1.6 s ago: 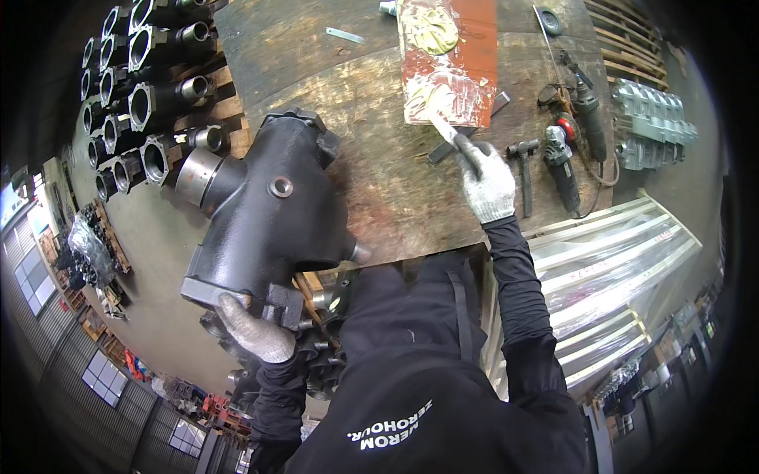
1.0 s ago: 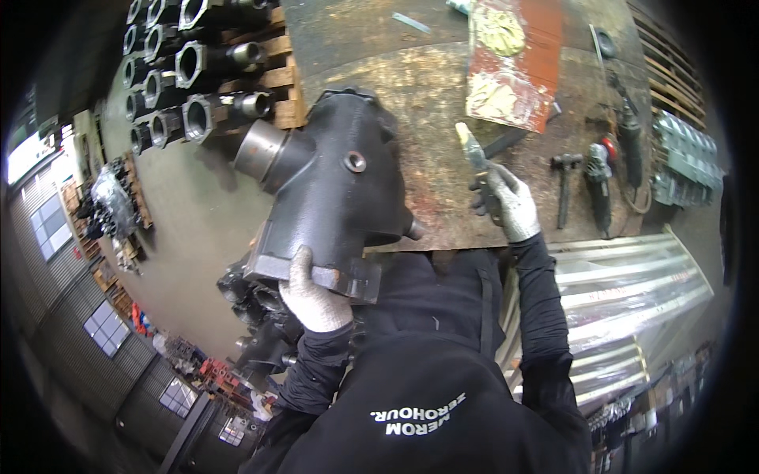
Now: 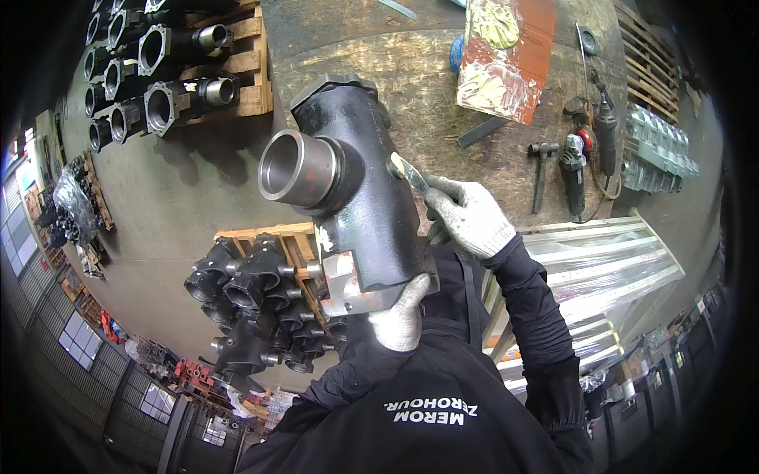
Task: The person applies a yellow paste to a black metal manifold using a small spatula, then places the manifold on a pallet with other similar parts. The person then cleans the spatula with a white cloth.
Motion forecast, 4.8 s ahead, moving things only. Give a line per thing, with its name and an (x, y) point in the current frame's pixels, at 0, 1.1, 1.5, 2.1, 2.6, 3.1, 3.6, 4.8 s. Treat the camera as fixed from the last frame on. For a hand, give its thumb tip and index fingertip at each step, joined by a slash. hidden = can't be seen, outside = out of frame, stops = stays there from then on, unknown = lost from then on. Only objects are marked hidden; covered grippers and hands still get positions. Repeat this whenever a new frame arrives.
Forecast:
black metal manifold: (356, 199) (371, 197) (367, 198) (383, 195) (387, 194) (391, 194) (372, 201) (319, 198)
small metal spatula: (417, 181) (425, 178) (420, 181) (418, 194) (413, 200) (414, 199) (410, 174) (365, 139)
left hand: (423, 281)/(396, 251) (451, 276)/(434, 259) (451, 282)/(435, 262) (448, 286)/(417, 255) (436, 289)/(403, 261) (438, 289)/(407, 258) (422, 300)/(386, 270) (295, 289)/(253, 238)
right hand: (431, 196)/(425, 187) (437, 187)/(431, 186) (431, 201)/(427, 189) (433, 221)/(426, 198) (431, 227)/(424, 203) (434, 226)/(427, 201) (433, 185)/(418, 169) (405, 142)/(373, 134)

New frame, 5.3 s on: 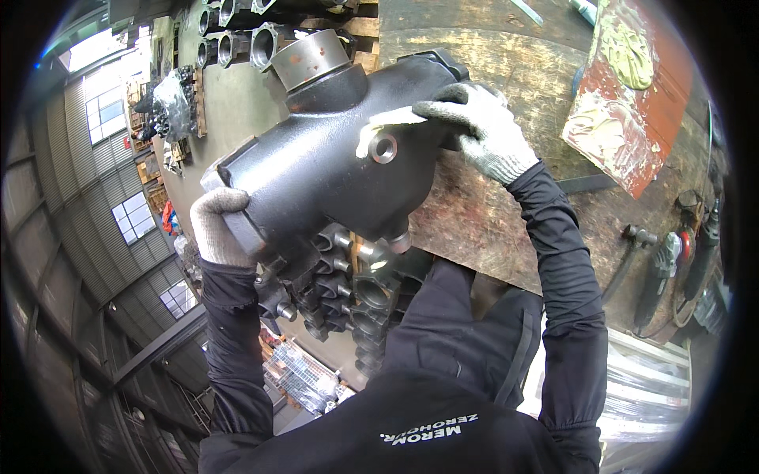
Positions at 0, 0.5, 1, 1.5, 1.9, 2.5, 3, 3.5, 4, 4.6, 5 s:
black metal manifold: (344, 154) (334, 143) (333, 144) (331, 147) (331, 148) (332, 150) (331, 145) (332, 147) (331, 146) (339, 142) (344, 137)
small metal spatula: (410, 115) (398, 90) (394, 106) (388, 107) (385, 102) (377, 94) (389, 93) (397, 112) (402, 113) (484, 147) (583, 164)
left hand: (237, 199)/(247, 157) (215, 172)/(223, 159) (222, 182)/(230, 165) (220, 179)/(227, 168) (219, 178)/(227, 168) (209, 180)/(218, 166) (210, 178)/(215, 171) (212, 176)/(217, 171) (217, 180)/(221, 173) (213, 175)/(220, 159) (217, 172)/(241, 140)
right hand: (462, 130)/(422, 107) (438, 100)/(413, 81) (428, 110)/(415, 96) (426, 108)/(407, 91) (430, 98)/(398, 82) (420, 82)/(381, 74) (442, 90)/(408, 73) (428, 124)/(419, 102) (423, 136)/(420, 109) (481, 180)/(493, 158) (567, 184)/(587, 176)

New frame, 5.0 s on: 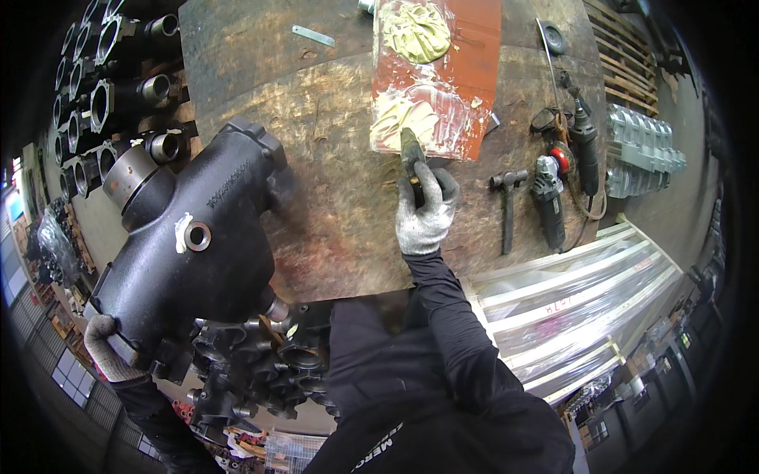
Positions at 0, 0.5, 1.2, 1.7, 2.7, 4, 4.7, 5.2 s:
black metal manifold: (192, 243) (192, 243) (193, 243) (193, 244) (194, 243) (188, 246) (174, 256) (180, 259)
small metal spatula: (413, 156) (416, 183) (433, 184) (438, 184) (432, 190) (332, 198) (227, 198) (220, 204)
left hand: (108, 323)/(114, 282) (108, 323)/(113, 283) (105, 319)/(111, 285) (106, 319)/(110, 282) (104, 315)/(111, 279) (109, 324)/(107, 310) (111, 321)/(111, 321) (116, 332)/(113, 329)
right hand: (406, 182)/(420, 166) (405, 208)/(417, 192) (420, 205)/(445, 192) (426, 205)/(444, 194) (425, 211)/(440, 205) (345, 206)/(347, 189) (244, 190)/(235, 179) (235, 189)/(225, 183)

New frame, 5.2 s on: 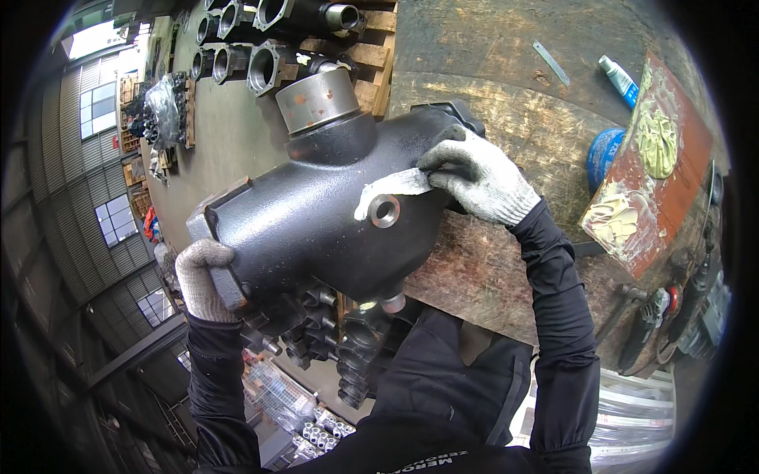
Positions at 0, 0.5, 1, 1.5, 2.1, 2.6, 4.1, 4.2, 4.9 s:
black metal manifold: (338, 213) (336, 212) (336, 213) (337, 213) (338, 212) (338, 212) (359, 242) (359, 252) (375, 253)
small metal spatula: (413, 181) (436, 193) (416, 180) (409, 177) (427, 197) (424, 196) (513, 292) (518, 297) (531, 283)
left hand: (216, 250)/(214, 246) (210, 253)/(211, 250) (217, 246)/(215, 248) (214, 248)/(212, 250) (214, 243)/(210, 246) (210, 251)/(217, 224) (294, 340)/(275, 277) (314, 359)/(290, 289) (347, 368)/(320, 323)
right hand: (436, 177)/(428, 164) (450, 196)/(449, 185) (437, 178)/(432, 164) (428, 173)/(422, 156) (448, 201)/(445, 189) (444, 200)/(439, 189) (511, 309)/(512, 298) (508, 323)/(520, 300) (520, 308)/(528, 286)

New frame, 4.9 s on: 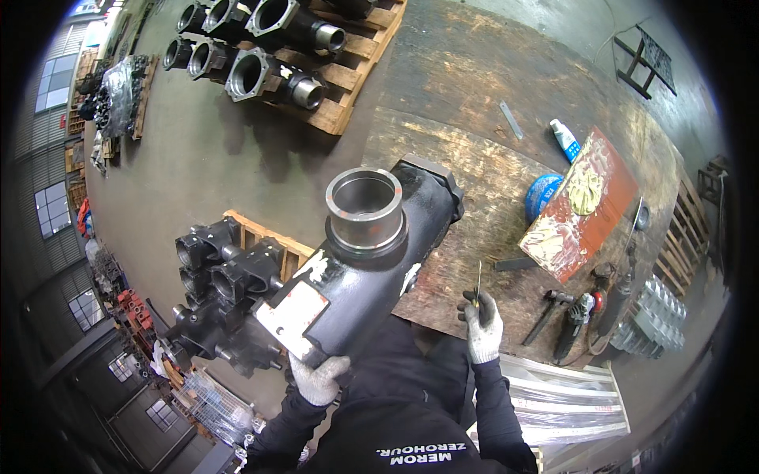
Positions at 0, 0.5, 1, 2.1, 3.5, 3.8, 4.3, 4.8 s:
black metal manifold: (362, 263) (358, 269) (356, 259) (366, 246) (426, 230) (424, 228) (414, 212) (410, 272)
small metal spatula: (478, 288) (476, 269) (481, 283) (496, 316) (568, 295) (581, 236) (588, 227) (588, 227)
left hand: (344, 360)/(313, 323) (331, 366)/(311, 325) (328, 353)/(313, 309) (377, 308)/(365, 282) (451, 239)/(444, 240) (459, 226)/(460, 239) (473, 195)/(477, 179) (294, 273)/(297, 271)
right hand: (470, 307)/(475, 291) (470, 291)/(473, 274) (473, 303)/(476, 288) (484, 338)/(498, 316) (556, 308)/(570, 296) (585, 240)/(587, 233) (559, 305)/(573, 296) (478, 372)/(482, 366)

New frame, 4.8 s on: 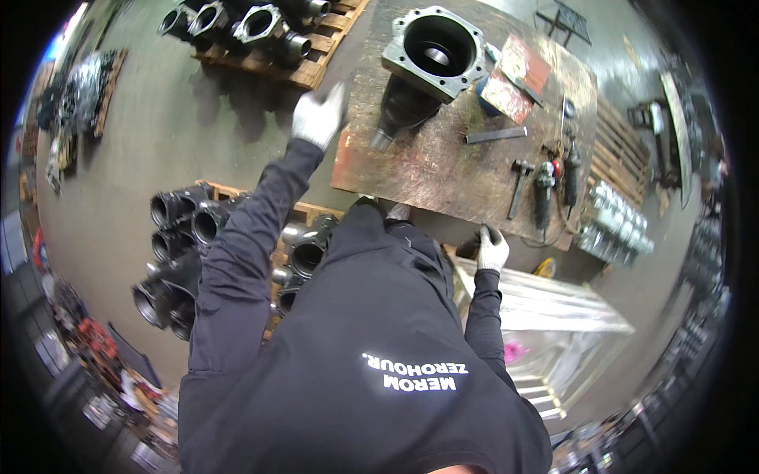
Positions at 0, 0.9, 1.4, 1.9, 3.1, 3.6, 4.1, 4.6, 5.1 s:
black metal manifold: (425, 73) (402, 76) (405, 71) (402, 63) (439, 129) (444, 119) (429, 67) (438, 64) (429, 66)
left hand: (339, 90)/(333, 102) (264, 238)/(262, 234) (226, 204)/(226, 200) (218, 172)/(218, 168) (277, 33)/(282, 31) (311, 58)/(316, 55) (379, 18)/(383, 19) (463, 63)/(465, 63) (452, 67)/(454, 66)
right hand: (483, 229)/(483, 225) (453, 52)/(473, 56) (435, 54)/(462, 65) (431, 59)/(450, 55) (397, 185)/(386, 171) (406, 177)/(387, 163) (389, 138)/(389, 146) (406, 135)/(408, 142) (390, 142)/(382, 143)

